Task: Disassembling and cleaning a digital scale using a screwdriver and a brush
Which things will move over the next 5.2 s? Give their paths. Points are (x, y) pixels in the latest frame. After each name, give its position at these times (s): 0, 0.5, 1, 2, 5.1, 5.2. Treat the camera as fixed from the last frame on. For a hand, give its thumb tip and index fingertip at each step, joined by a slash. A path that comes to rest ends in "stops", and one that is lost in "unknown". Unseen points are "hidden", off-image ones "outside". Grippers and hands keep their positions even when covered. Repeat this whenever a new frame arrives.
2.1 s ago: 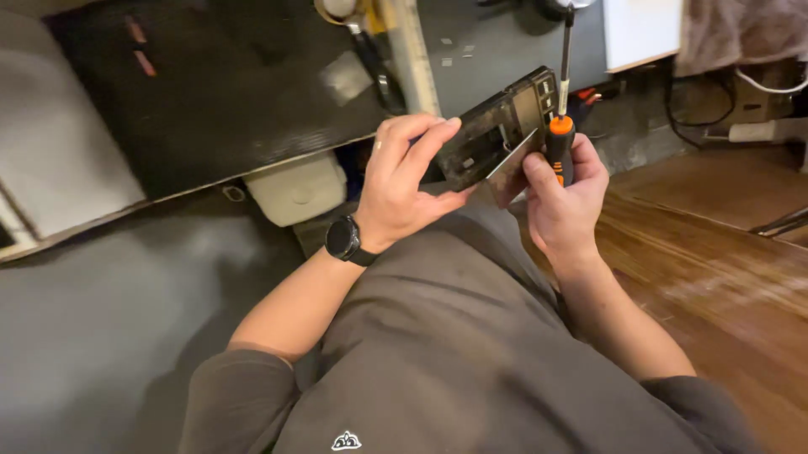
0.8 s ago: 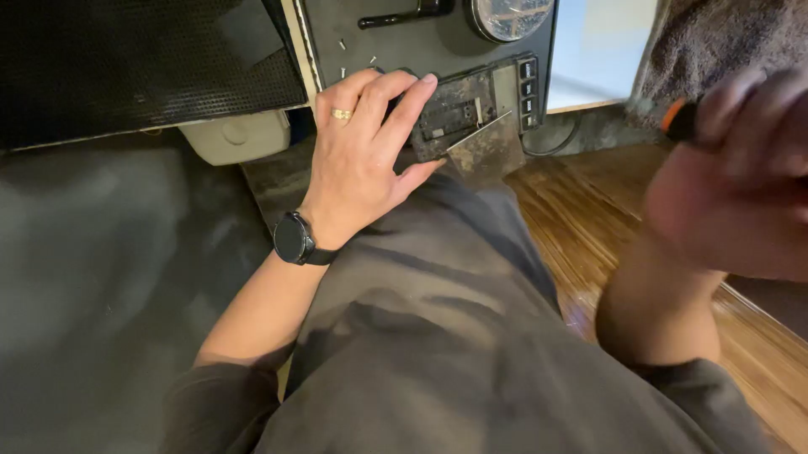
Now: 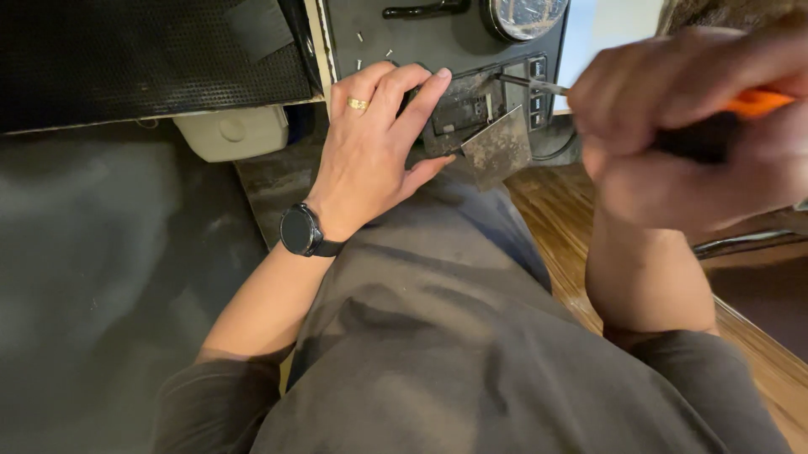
black and orange screwdriver: (644, 111) (635, 70) hidden hidden hidden hidden
left hand: (448, 159)/(442, 76) (537, 208)/(602, 146) (596, 163)/(621, 141) (634, 192)/(606, 174) unknown
right hand: (737, 117)/(681, 108) (632, 58)/(580, 69) (665, 26)/(638, 33) unknown

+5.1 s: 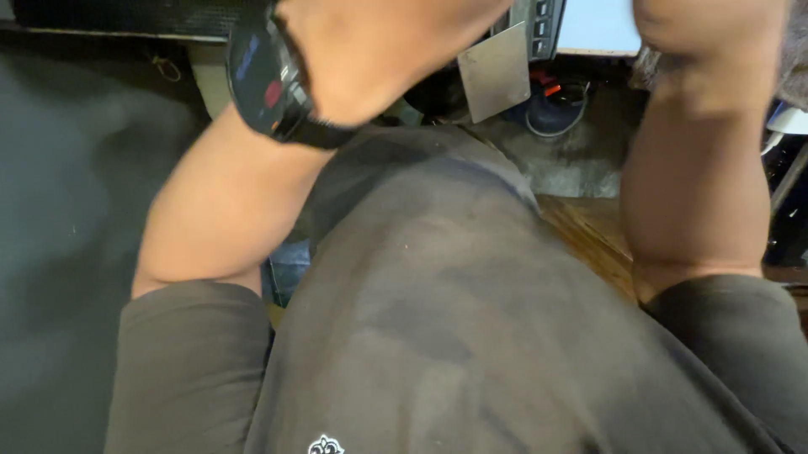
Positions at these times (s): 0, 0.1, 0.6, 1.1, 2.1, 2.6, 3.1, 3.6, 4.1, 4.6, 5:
black and orange screwdriver: hidden hidden hidden (615, 3) (596, 45) hidden hidden outside outside (539, 12) (565, 40)

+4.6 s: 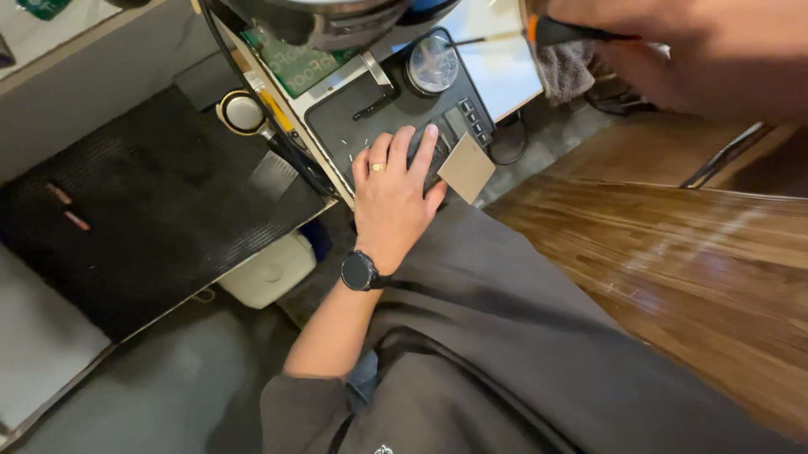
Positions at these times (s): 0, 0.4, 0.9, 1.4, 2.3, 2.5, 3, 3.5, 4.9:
black and orange screwdriver: (526, 105) (548, 108) (530, 107) (523, 103) (516, 103) (498, 113) (495, 92) (481, 110) (495, 92)
left hand: (439, 184)/(429, 131) (442, 186)/(440, 136) (445, 191)/(441, 134) (446, 188)/(442, 134) (448, 186)/(444, 135) (452, 186)/(446, 135) (452, 186)/(449, 134) (457, 189)/(453, 134) (483, 157)/(497, 101)

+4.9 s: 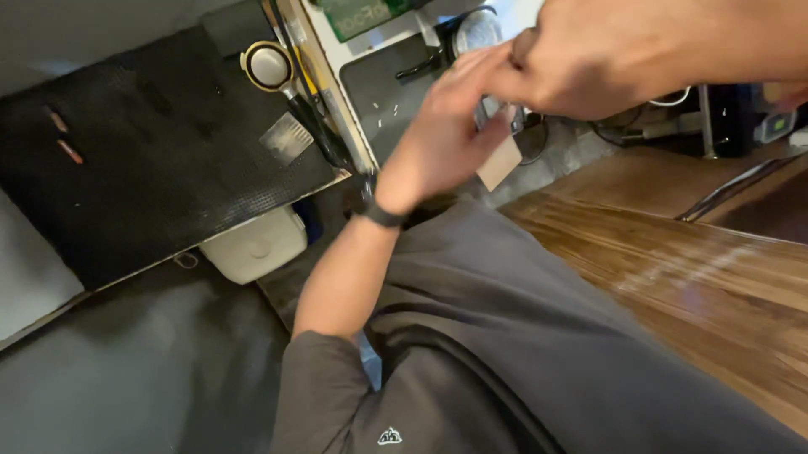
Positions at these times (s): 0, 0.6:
black and orange screwdriver: (520, 53) (603, 71)
left hand: (499, 119)/(524, 59) (562, 104)/(558, 96)
right hand: (544, 88)/(530, 75) (585, 57)/(582, 78)

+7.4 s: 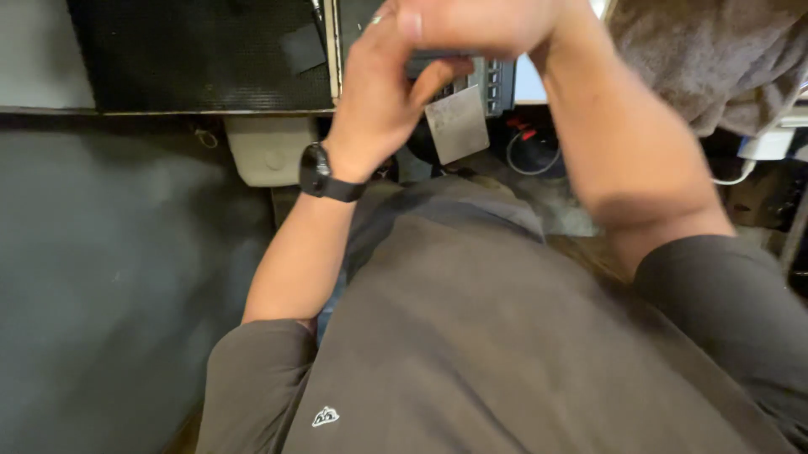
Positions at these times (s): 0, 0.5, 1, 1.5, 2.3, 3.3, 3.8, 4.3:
black digital scale with metal plate: (461, 86) (461, 86) (461, 86) (461, 86) (441, 62) (451, 69) stops
black and orange screwdriver: hidden (598, 13) (582, 47) (596, 86) (551, 115) (582, 72) (577, 70) (573, 71)
left hand: (467, 61)/(452, 38) (449, 127)/(439, 78) (424, 142)/(440, 64) (460, 170)/(465, 78) (408, 75)/(426, 65) (467, 106)/(442, 40) (442, 94)/(437, 38) (439, 89)/(440, 33)
right hand: (394, 27)/(434, 54) outside/(747, 10) outside/(673, 19) (715, 5)/(703, 67) (629, 56)/(621, 106) (623, 73)/(675, 54) (616, 69)/(667, 59) (609, 71)/(658, 64)

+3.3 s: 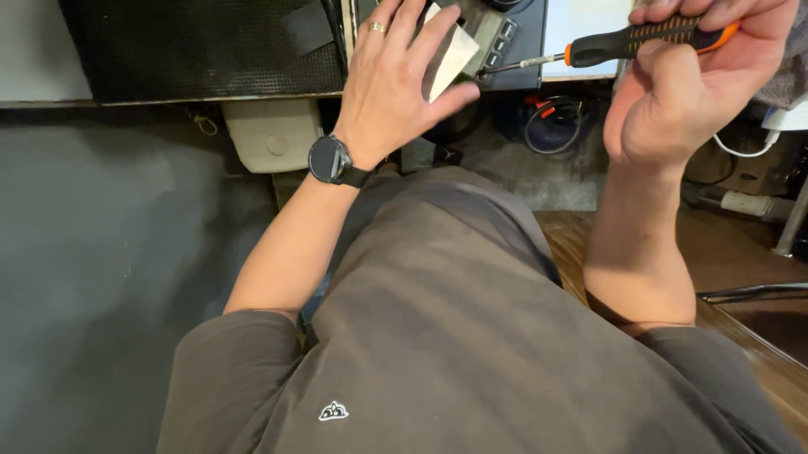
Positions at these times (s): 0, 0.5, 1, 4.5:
black digital scale with metal plate: (461, 44) (459, 37) (455, 42) (462, 65)
left hand: (477, 86)/(452, 11) (450, 72)/(447, 10) (447, 67)/(450, 5) unknown
right hand: (649, 50)/(712, 27) (643, 45)/(703, 33) (636, 47)/(693, 38) unknown

